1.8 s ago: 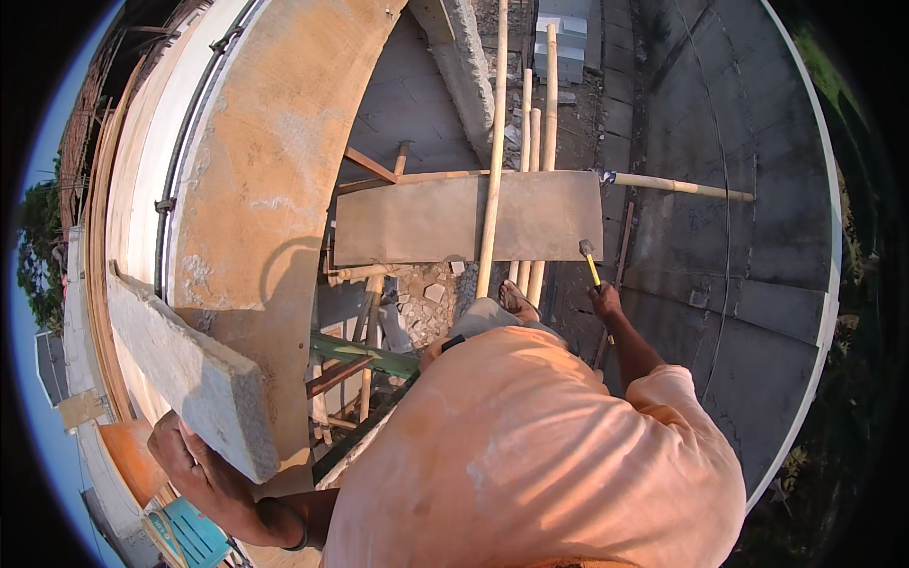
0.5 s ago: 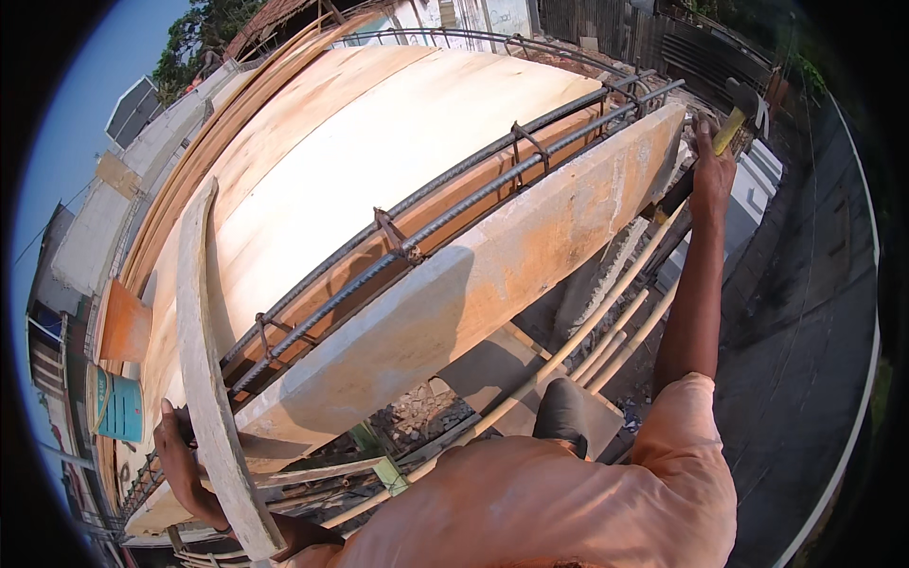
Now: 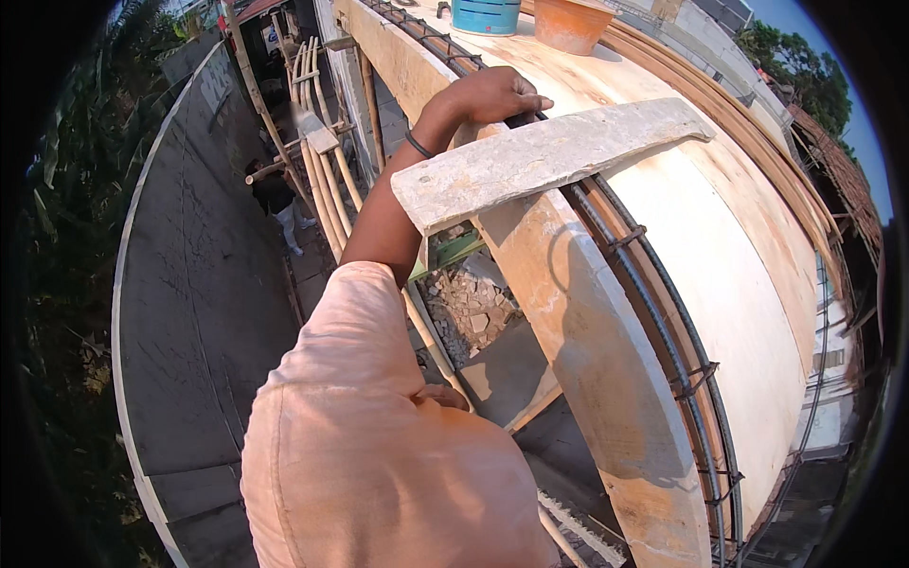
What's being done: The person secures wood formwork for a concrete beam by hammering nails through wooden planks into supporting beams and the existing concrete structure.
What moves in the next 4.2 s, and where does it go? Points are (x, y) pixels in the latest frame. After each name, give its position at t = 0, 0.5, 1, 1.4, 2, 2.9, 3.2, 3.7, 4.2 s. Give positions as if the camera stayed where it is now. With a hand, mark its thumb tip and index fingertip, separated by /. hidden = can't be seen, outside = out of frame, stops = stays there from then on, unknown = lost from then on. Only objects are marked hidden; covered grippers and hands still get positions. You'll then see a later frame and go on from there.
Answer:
grey weathered wooden plank: (557, 153) (557, 153) (581, 140) (588, 131) (775, 349) (759, 461) (769, 442) stops
claw hammer with yellow and black handle: outside outside outside outside outside outside outside (727, 505) (699, 441)
left hand: (547, 107)/(519, 117) (549, 93)/(525, 115) (597, 143)/(558, 116) (626, 133)/(603, 145) (816, 329)/(805, 324) (687, 249)/(659, 221) (654, 278)/(639, 246) (661, 282)/(645, 252) (619, 156)/(625, 117)
right hand: outside (719, 559)/(717, 554) outside outside outside outside outside (711, 495)/(731, 482) (670, 453)/(695, 441)

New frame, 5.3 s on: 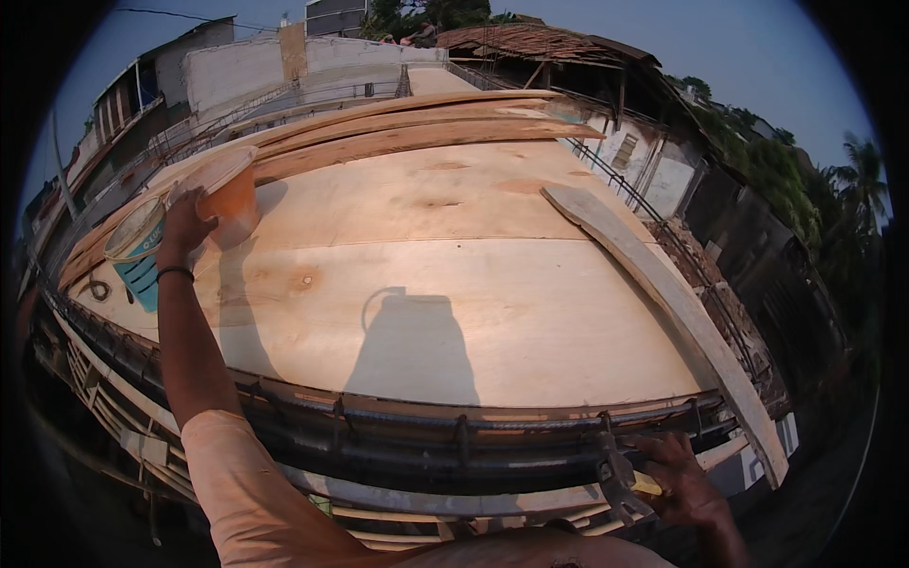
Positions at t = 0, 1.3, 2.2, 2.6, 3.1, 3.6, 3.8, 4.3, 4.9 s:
grey weathered wooden plank: (675, 298) (675, 298) (675, 298) (675, 298) (693, 352) (749, 389) (734, 402) (793, 414) (790, 446)
claw hammer with yellow and black handle: (642, 484) (613, 481) hidden (756, 521) (752, 499) (805, 522) (792, 547) (782, 564) (776, 534)
orange plastic bucket: (227, 199) (594, 272) (616, 279) stops
left hand: (205, 212)/(198, 193) (586, 301)/(575, 274) (691, 465)/(738, 422) (650, 481)/(705, 431) (691, 456)/(716, 415) (743, 371)/(770, 327) (735, 373)/(756, 335) (796, 355)/(806, 347) (790, 412)/(801, 400)
right hand: (635, 504)/(637, 480) (624, 493)/(626, 462) (821, 498)/(823, 488) (790, 483)/(777, 477) (776, 459)/(771, 459) (825, 499)/(830, 484) (814, 529)/(817, 519) unknown

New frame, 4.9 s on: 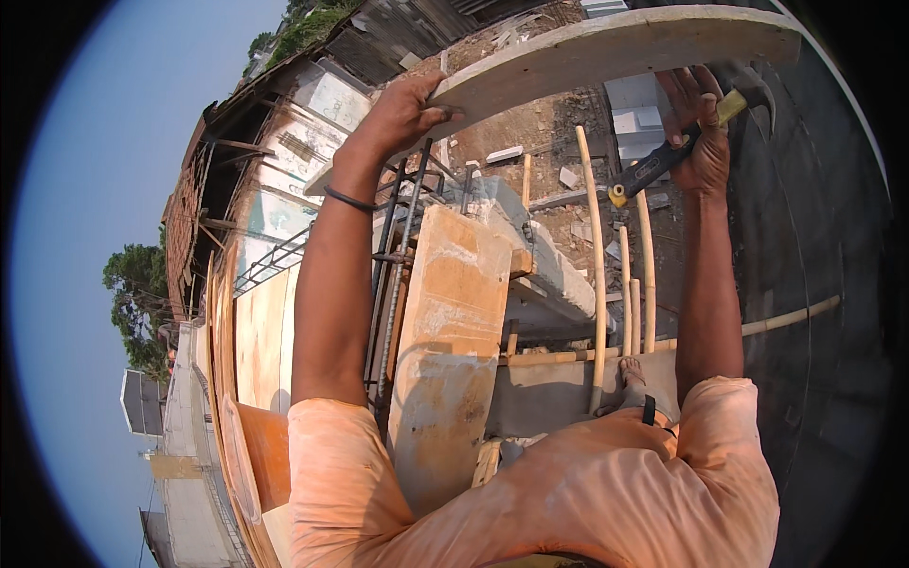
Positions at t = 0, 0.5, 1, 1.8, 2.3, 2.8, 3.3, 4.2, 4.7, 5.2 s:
grey weathered wooden plank: (561, 60) (588, 88) (572, 103) (599, 152) (603, 161) (586, 160) (596, 156) (615, 183) (591, 167) (582, 156)
claw hammer with yellow and black handle: (693, 136) (622, 140) (618, 139) (693, 181) (710, 194) (717, 190) (718, 182) (701, 219) (704, 196) (700, 171)
left hand: (457, 115)/(449, 84) (502, 113)/(504, 83) (522, 120)/(516, 86) (406, 133)/(410, 151) (423, 184)/(426, 177) (423, 179)/(424, 173) (423, 183)/(426, 169) (421, 188)/(424, 183) (427, 184)/(423, 181) (418, 192)/(417, 191)
right hand: (717, 99)/(695, 67) (660, 90)/(648, 84) (658, 105)/(643, 94) (730, 158)/(718, 145) (747, 179)/(731, 160) (753, 175)/(735, 155) (752, 169)/(735, 150) (737, 209)/(727, 190) (740, 184)/(726, 166) (732, 152)/(719, 139)

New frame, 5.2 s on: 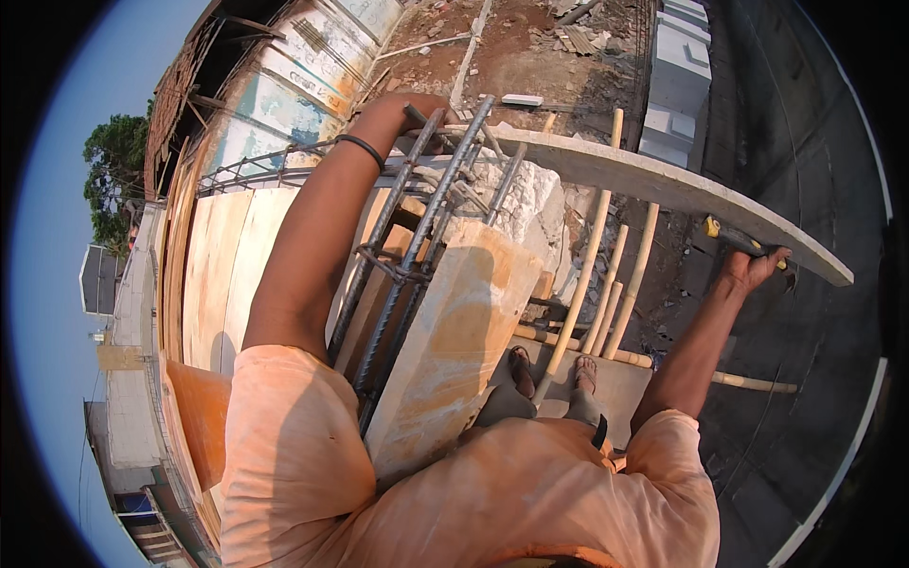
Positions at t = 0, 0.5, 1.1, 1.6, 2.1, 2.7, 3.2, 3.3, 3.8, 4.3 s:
grey weathered wooden plank: (653, 180) (676, 189) (671, 175) (672, 178) (665, 193) (606, 180) (606, 177) (604, 178) (596, 174) (604, 175)
claw hammer with yellow and black handle: (748, 246) (769, 257) (776, 243) (769, 241) (754, 263) (759, 281) (752, 279) (752, 282) (752, 268) (748, 266)
left hand: (438, 136)/(436, 132) (449, 115)/(447, 117) (442, 131)/(442, 126) (438, 140)/(432, 132) (429, 139)/(433, 129) (408, 146)/(444, 134) (416, 152)/(444, 142) (422, 155)/(449, 143) (412, 151)/(439, 142) (415, 147)/(439, 141)
right hand: (789, 252)/(781, 229) (804, 268)/(797, 238) (809, 257)/(802, 228) (805, 247)/(799, 222) (793, 273)/(790, 249) (791, 285)/(786, 252) (792, 279)/(789, 249) (792, 279)/(789, 249) (789, 265)/(784, 233) (789, 269)/(782, 232)

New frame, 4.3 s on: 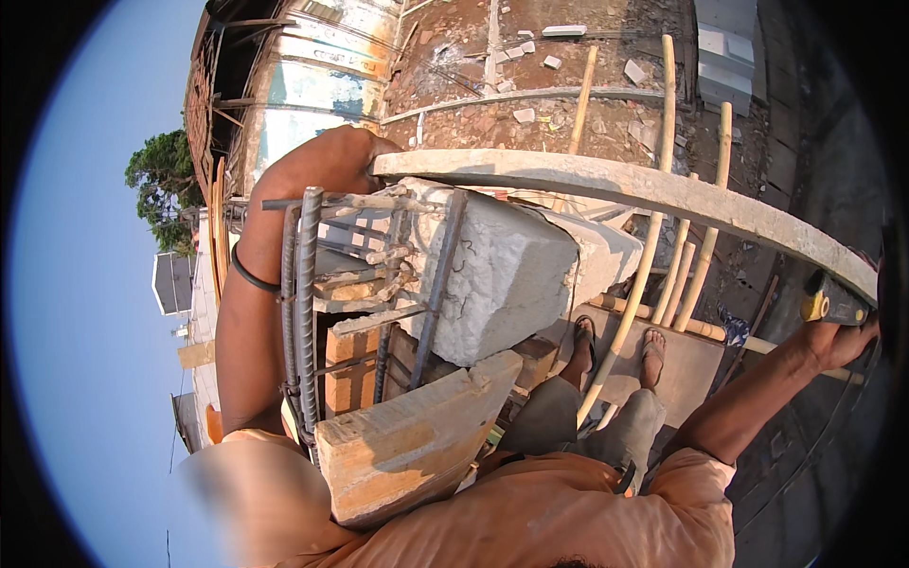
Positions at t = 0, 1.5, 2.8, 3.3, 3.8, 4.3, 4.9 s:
grey weathered wooden plank: (632, 186) (634, 169) (752, 191) (769, 212) (782, 234) (815, 259) (790, 264)
claw hammer with yellow and black handle: (838, 305) (846, 259) (867, 275) (869, 290) (866, 319) (849, 319) (840, 343)
left hand: (364, 177)/(397, 154) (376, 173)/(409, 154) (422, 121)/(419, 122) (414, 124)/(414, 122) (416, 130)/(413, 125) (398, 146)/(417, 144) (402, 136)/(420, 118)
right hand: (882, 324)/(885, 270) (885, 275)/(883, 241) unknown

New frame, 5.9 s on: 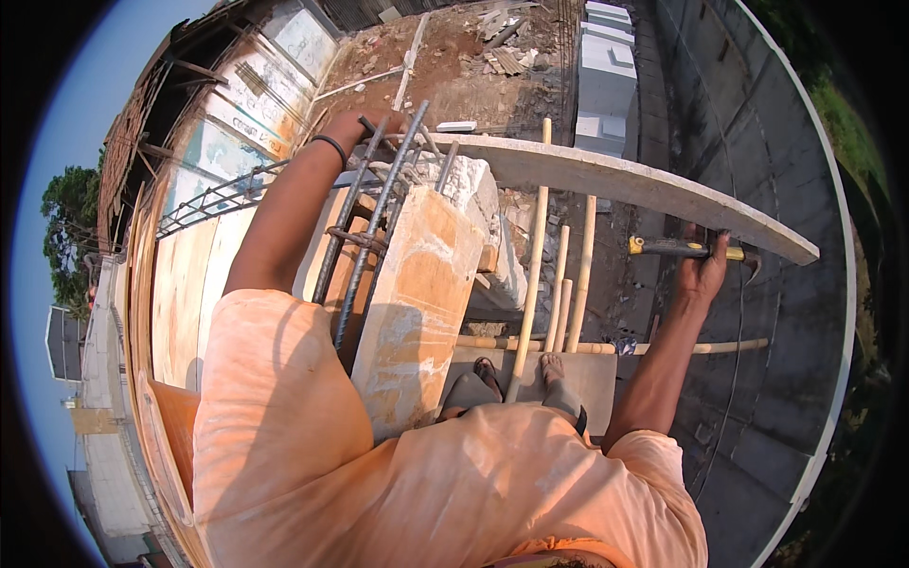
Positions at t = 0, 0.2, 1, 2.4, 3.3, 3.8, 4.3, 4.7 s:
grey weathered wooden plank: (625, 179) (623, 182) (618, 203) (615, 212) (620, 214) (606, 188) (607, 170) (601, 165)
claw hammer with yellow and black handle: (695, 250) (691, 257) (681, 278) (681, 289) (676, 286) (688, 256) (690, 233) (695, 225)
left hand: (404, 124)/(405, 134) (397, 121)/(401, 129) (407, 133)/(406, 135) (403, 142)/(415, 134) (406, 143)/(413, 137) (397, 139)/(391, 139) (403, 152)/(405, 143) (393, 148)/(397, 141)
right hand: (727, 236)/(721, 220) (724, 239)/(718, 225) (715, 267)/(709, 250) (717, 283)/(711, 264) (712, 279)/(707, 263) (722, 247)/(715, 232) (725, 220)/(717, 208) (728, 212)/(720, 199)

